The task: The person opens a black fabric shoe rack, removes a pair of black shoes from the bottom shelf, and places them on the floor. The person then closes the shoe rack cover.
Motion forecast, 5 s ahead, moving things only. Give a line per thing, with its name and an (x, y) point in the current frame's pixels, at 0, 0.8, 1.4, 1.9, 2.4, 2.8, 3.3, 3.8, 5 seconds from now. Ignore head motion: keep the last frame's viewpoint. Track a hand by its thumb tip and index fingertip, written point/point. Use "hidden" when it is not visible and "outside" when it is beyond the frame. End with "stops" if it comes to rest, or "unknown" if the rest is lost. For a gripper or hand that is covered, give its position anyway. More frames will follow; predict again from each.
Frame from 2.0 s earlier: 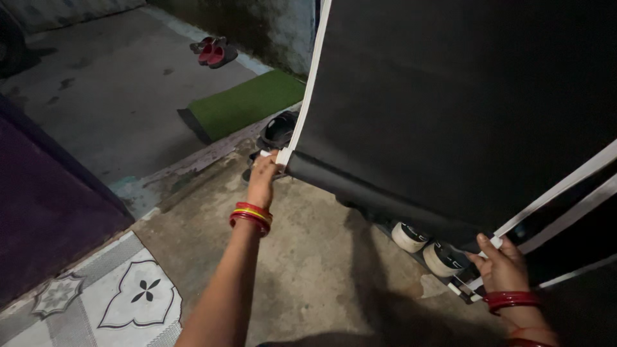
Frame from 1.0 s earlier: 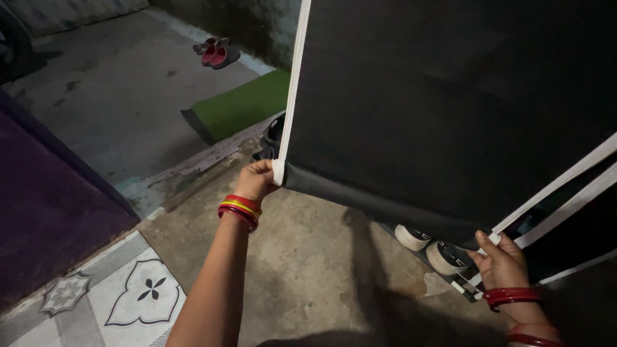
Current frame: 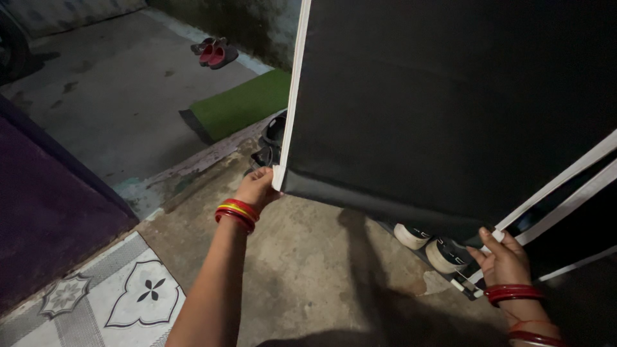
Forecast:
black fabric shoe rack cover flap: (429, 123) (425, 117) (422, 111) (424, 102) (449, 105) (450, 101) (437, 93) (428, 94) (453, 81)
left hand: (275, 169)/(277, 175) (271, 174)/(277, 167) (258, 180)/(271, 163) (262, 170)/(268, 162) (275, 160)/(278, 165) (276, 154)/(275, 159) (263, 145)/(272, 141) (258, 144)/(268, 142) (273, 147)/(277, 146)
right hand: (483, 229)/(483, 233) (483, 232)/(490, 228) (471, 244)/(467, 221) (475, 237)/(476, 215) (488, 245)/(488, 248) (495, 235)/(496, 231) (496, 230)/(500, 218) (483, 243)/(482, 220) (508, 233)/(510, 224)

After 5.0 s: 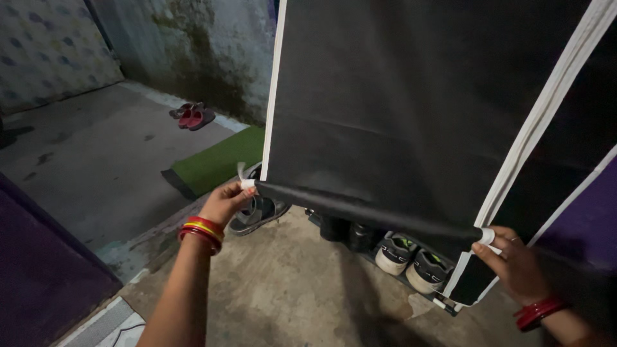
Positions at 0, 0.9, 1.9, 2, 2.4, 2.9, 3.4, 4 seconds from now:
black fabric shoe rack cover flap: (400, 120) (395, 120) (401, 117) (401, 116) (402, 112) (407, 101) stops
left hand: (252, 191)/(256, 189) (250, 175)/(249, 180) (249, 164)/(258, 162) (243, 165)/(254, 161) (235, 177)/(251, 158) (251, 163)/(258, 156) (250, 156)/(258, 159) (255, 151)/(259, 160)
right hand: (475, 249)/(477, 241) (469, 240)/(473, 217) (471, 239)/(457, 233) (479, 241)/(456, 231) (466, 252)/(460, 227) (488, 227)/(483, 221) (492, 216)/(482, 222) (490, 212)/(484, 219)

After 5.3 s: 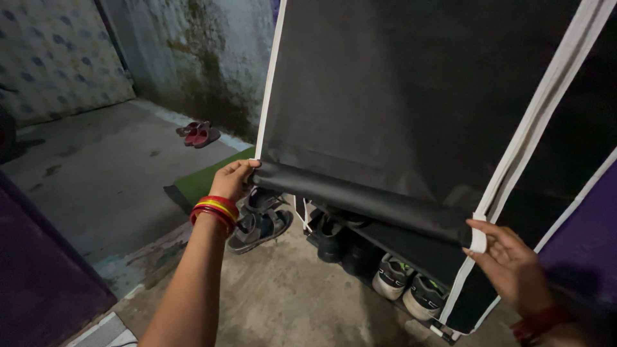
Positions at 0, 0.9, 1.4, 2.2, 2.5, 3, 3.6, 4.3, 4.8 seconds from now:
black fabric shoe rack cover flap: (400, 120) (403, 98) (407, 87) (412, 84) (400, 84) (389, 84) (387, 87) (389, 103) (391, 103)
left hand: (249, 165)/(256, 167) (246, 157)/(256, 159) (251, 156)/(254, 154) (254, 140)/(259, 143) (252, 140)/(254, 141) (246, 134)/(249, 138) (244, 142)/(245, 138) (236, 146)/(237, 141) (238, 144)/(239, 142)
right hand: (469, 252)/(469, 221) (485, 221)/(484, 217) (489, 206)/(484, 205) (493, 200)/(500, 192) (483, 202)/(476, 208) (469, 206)/(466, 202) (453, 224)/(457, 206) (454, 253)/(464, 243) (456, 246)/(461, 245)

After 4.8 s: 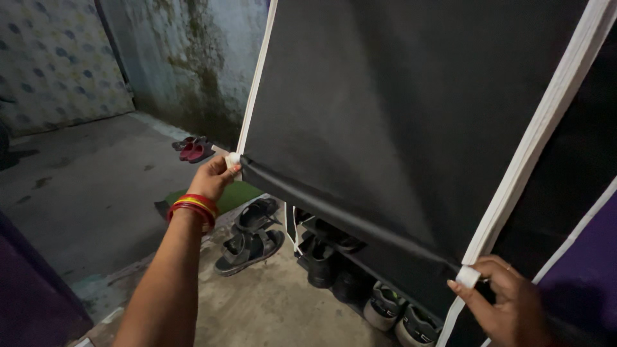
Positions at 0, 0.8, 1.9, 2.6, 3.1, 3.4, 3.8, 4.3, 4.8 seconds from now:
black fabric shoe rack cover flap: (390, 135) (386, 132) (404, 90) (423, 85) (432, 85) (437, 93) (437, 93) (427, 66) (424, 50)
left hand: (238, 167)/(239, 165) (236, 155)/(235, 150) (237, 136)/(245, 139) (240, 139)/(250, 139) (249, 148)/(253, 137) (255, 147)/(264, 142) (266, 148)/(274, 150) (265, 138)/(272, 141) (271, 130)/(263, 129)
right hand: (454, 286)/(460, 285) (458, 278)/(448, 254) (485, 229)/(480, 225) (530, 230)/(530, 220) (537, 235)/(541, 224) (558, 225)/(555, 226) (576, 219)/(572, 218) (550, 203)/(559, 184) (560, 190)/(543, 204)

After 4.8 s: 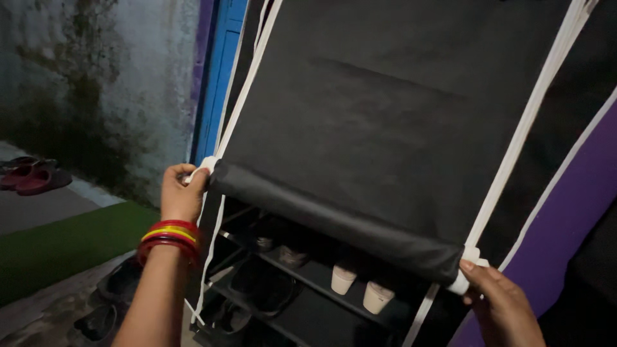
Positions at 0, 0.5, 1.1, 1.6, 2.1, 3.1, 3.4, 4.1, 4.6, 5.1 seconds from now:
black fabric shoe rack cover flap: (376, 130) (375, 136) (372, 134) (370, 137) (374, 140) (373, 126) (363, 127) (362, 117) (356, 113) (357, 117)
left hand: (206, 169)/(194, 166) (193, 166)/(199, 159) (182, 157)/(197, 160) (196, 166)/(199, 163) (196, 141)/(197, 151) (200, 137)/(197, 142) (194, 137)/(187, 139) (194, 138)/(187, 142) (190, 137)/(183, 141) (189, 137)/(181, 142)
right hand: (468, 260)/(454, 270) (458, 280)/(458, 262) (453, 281)/(445, 260) (453, 253)/(455, 243) (448, 241)/(458, 223) (428, 265)/(438, 229) (428, 265)/(435, 232) (423, 264)/(441, 219) (426, 222)/(425, 213) (427, 239)/(426, 245)

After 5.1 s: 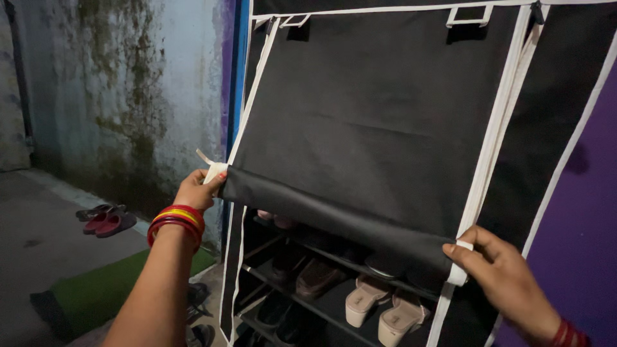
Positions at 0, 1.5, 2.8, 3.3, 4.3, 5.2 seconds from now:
black fabric shoe rack cover flap: (366, 135) (367, 131) (378, 122) (374, 121) (370, 118) (367, 116)
left hand: (223, 173)/(219, 178) (221, 167)/(214, 165) (314, 174)/(318, 178) (361, 181)/(359, 189) (355, 188)/(316, 174) (404, 195)/(416, 185)
right hand: (452, 249)/(454, 256) (442, 264)/(444, 237) (455, 218)/(465, 208) (450, 218)/(450, 214) (447, 204)/(452, 198) (431, 219)/(482, 175)

